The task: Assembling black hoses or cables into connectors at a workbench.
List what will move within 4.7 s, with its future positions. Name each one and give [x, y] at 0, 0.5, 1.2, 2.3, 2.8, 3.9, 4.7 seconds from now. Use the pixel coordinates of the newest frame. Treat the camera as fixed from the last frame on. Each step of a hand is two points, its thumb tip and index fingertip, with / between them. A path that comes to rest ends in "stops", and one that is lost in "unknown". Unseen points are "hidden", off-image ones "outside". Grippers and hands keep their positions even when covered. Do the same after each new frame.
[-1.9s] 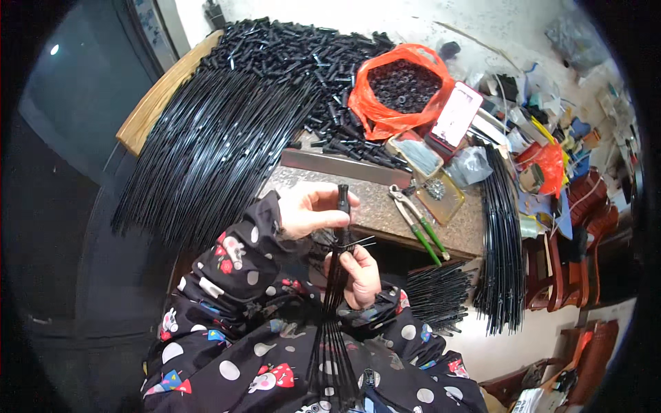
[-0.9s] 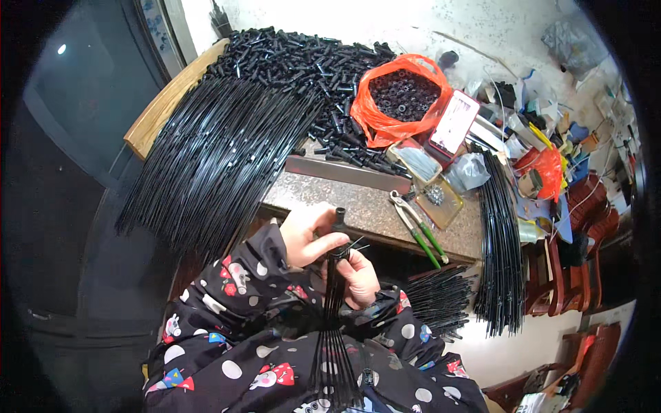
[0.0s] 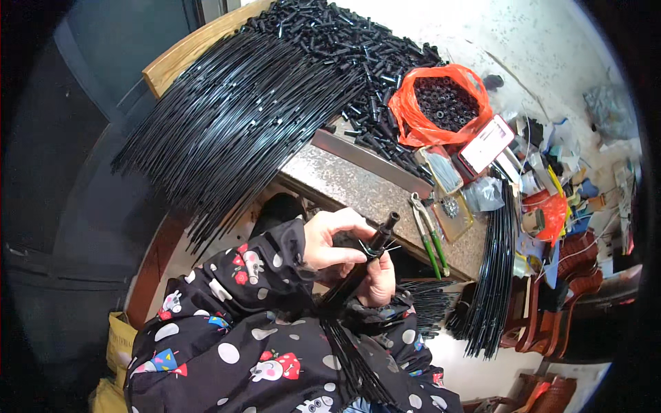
green-handled pincers: [428, 231] [428, 231] [428, 231] [428, 231] [428, 231] [422, 224] [399, 237]
wired bundle of black umbrella ribs: [330, 313] [329, 313] [332, 314] [346, 258] [348, 257] [332, 224] [345, 184]
black plastic tubular runner: [383, 233] [384, 241] [383, 244] [365, 227] [362, 214] [329, 207] [362, 152]
left hand: [359, 261]/[373, 236] [358, 256]/[369, 242] [363, 272]/[383, 252] [362, 252]/[368, 234] [363, 255]/[373, 226] [366, 239]/[362, 227] [387, 243]/[378, 124]
right hand: [377, 255]/[364, 245] [374, 263]/[365, 250] [366, 267]/[357, 253] [350, 254]/[360, 242] [353, 242]/[367, 235] [420, 251]/[437, 235] [430, 292]/[434, 275]

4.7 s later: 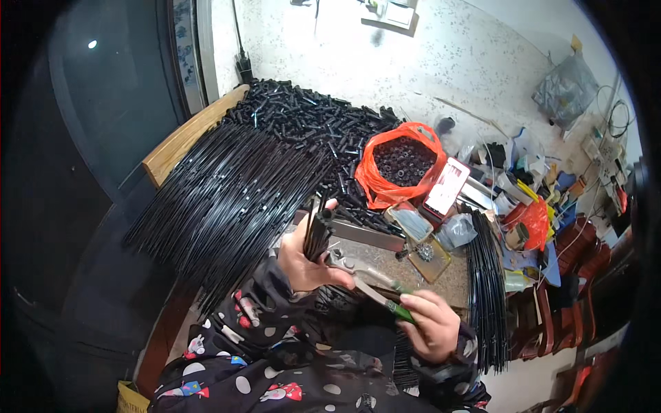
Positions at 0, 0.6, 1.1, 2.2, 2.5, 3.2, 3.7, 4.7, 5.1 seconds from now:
green-handled pincers: [374, 287] [333, 314] [342, 316] [368, 309] [366, 305] [390, 276] [368, 291] [355, 297] [372, 290]
wired bundle of black umbrella ribs: [313, 253] [292, 253] [308, 255] [321, 258] [320, 256] [301, 257] [294, 253] [292, 247] [322, 255]
black plastic tubular runner: [321, 228] [289, 236] [313, 233] [338, 234] [327, 227] [310, 243] [301, 232] [304, 232] [334, 239]
left hand: [352, 291]/[331, 204] [322, 292]/[341, 234] [336, 293]/[348, 248] [358, 280]/[350, 252] [363, 275]/[357, 246] [330, 273]/[319, 260] [295, 267]/[314, 256] [328, 250]/[326, 246] [354, 299]/[346, 244]
right hand: [405, 324]/[403, 309] [356, 354]/[353, 340] [360, 353]/[351, 356] [373, 337]/[357, 308] [351, 332]/[351, 319] [395, 333]/[393, 312] [401, 327]/[395, 314] [382, 321]/[387, 298] [391, 306]/[404, 278]

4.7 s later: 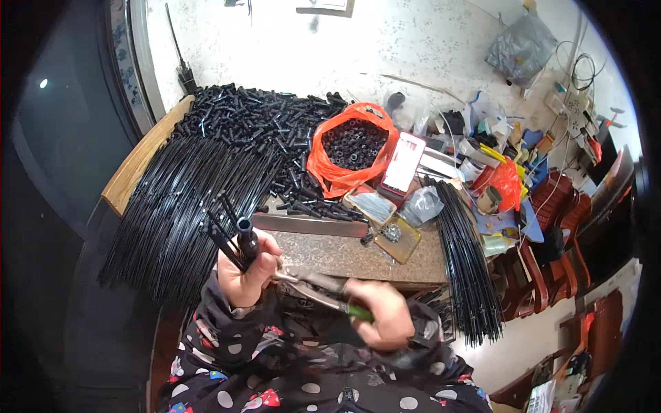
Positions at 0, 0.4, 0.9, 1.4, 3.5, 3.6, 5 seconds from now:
green-handled pincers: [323, 292] [334, 283] [328, 307] [380, 239] [399, 216] [404, 215] [330, 301]
wired bundle of black umbrella ribs: [238, 256] [274, 258] [275, 260] [268, 262] [308, 277] [309, 277] [255, 256]
black plastic tubular runner: [247, 239] [283, 239] [284, 240] [269, 253] [312, 271] [313, 270] [255, 239]
left hand: [270, 253]/[274, 248] [314, 297]/[297, 242] [318, 285]/[297, 261] [314, 273]/[298, 237] [341, 294]/[333, 274] [341, 294]/[333, 274] [295, 284]/[293, 233]
right hand: [352, 314]/[352, 290] [360, 296]/[366, 267] [337, 337]/[317, 316] [367, 265]/[367, 263] [403, 241]/[407, 228] [405, 237]/[410, 227] [344, 330]/[333, 321]

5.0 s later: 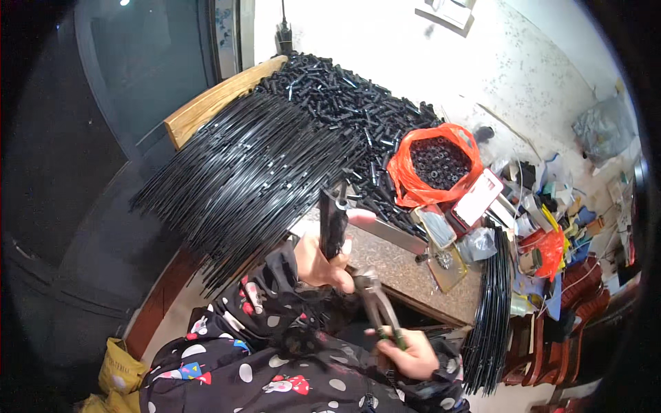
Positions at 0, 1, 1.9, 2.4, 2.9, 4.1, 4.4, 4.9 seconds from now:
green-handled pincers: [378, 310] [381, 310] [403, 275] [413, 280] [411, 274] stops
wired bundle of black umbrella ribs: [329, 244] [344, 257] [332, 252] [331, 275] [406, 324] [428, 267] [425, 272] [376, 307]
black plastic tubular runner: [336, 226] [354, 239] [341, 245] hidden hidden hidden hidden hidden
left hand: [366, 287]/[374, 233] [390, 285]/[372, 260] [368, 272]/[358, 261] [185, 165]/[209, 182] [335, 313]/[332, 326] [367, 190]/[367, 185] [375, 194]/[380, 187] [382, 284]/[392, 273]
right hand: [379, 341]/[371, 329] [373, 336]/[375, 305] [401, 299]/[413, 291] [407, 308]/[428, 284] [514, 336]/[496, 321] [451, 261]/[449, 257] [443, 267]/[443, 263] [400, 300]/[406, 290]

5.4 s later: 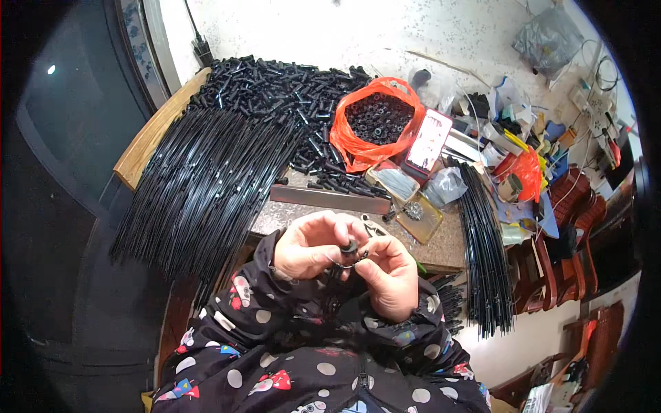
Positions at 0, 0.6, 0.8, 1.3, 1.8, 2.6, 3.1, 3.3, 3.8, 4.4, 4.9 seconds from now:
green-handled pincers: [378, 231] [378, 231] [378, 231] [378, 231] [378, 231] [378, 231] [378, 231] [383, 244] [373, 273] [336, 282] [344, 264]
wired bundle of black umbrella ribs: [337, 279] [344, 274] [343, 260] [360, 297] [349, 344] [343, 333] hidden hidden hidden hidden hidden
small black plastic notched cap: [349, 249] [354, 255] [359, 244] [372, 268] [356, 322] [335, 305] [343, 238] [349, 255] [310, 234] [304, 223] [310, 207]
left hand: [336, 252]/[345, 241] [341, 251]/[353, 247] [342, 238]/[345, 225] [362, 282]/[358, 264] [362, 337]/[362, 306] [333, 316]/[351, 301] [354, 250]/[354, 247] [372, 267]/[372, 264] [303, 209]/[334, 208] [317, 216]/[335, 214] [336, 203]/[346, 206]
right hand: [356, 266]/[362, 252] [364, 260]/[368, 243] [368, 255]/[359, 238] [377, 280]/[379, 259] [359, 323]/[370, 315] [358, 325]/[377, 298] [392, 273]/[399, 260] [396, 275]/[398, 260] [389, 316]/[396, 302] [354, 314]/[349, 295] [363, 293]/[367, 258]

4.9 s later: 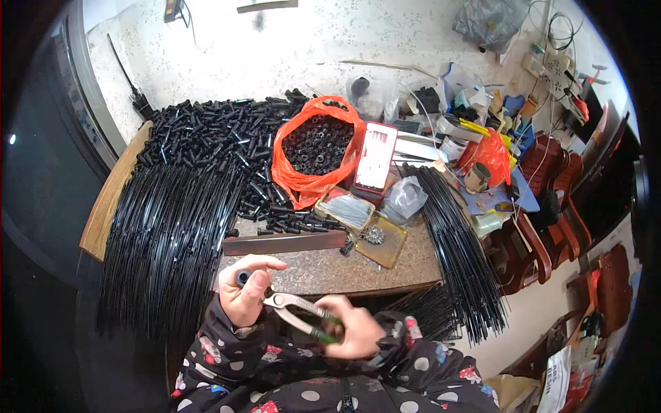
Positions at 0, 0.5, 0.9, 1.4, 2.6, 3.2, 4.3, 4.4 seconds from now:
green-handled pincers: [303, 314] [299, 317] [309, 328] [314, 321] [358, 240] [386, 219] [377, 264] [359, 266]
small black plastic notched cap: [243, 279] [239, 281] [253, 283] [252, 290] [267, 286] [291, 298] [282, 310] [283, 309]
left hand: [265, 271]/[282, 266] [256, 280]/[276, 268] [283, 305]/[284, 273] [296, 309]/[283, 273] [304, 299]/[294, 268] [326, 309]/[319, 277] [322, 327]/[298, 270] [318, 324]/[298, 271]
right hand: [328, 340]/[323, 306] [326, 346]/[322, 311] [323, 365]/[310, 342] [327, 350]/[309, 326] [383, 247]/[376, 237] [350, 258]/[359, 251] [307, 303]/[320, 291] [299, 305]/[310, 294]

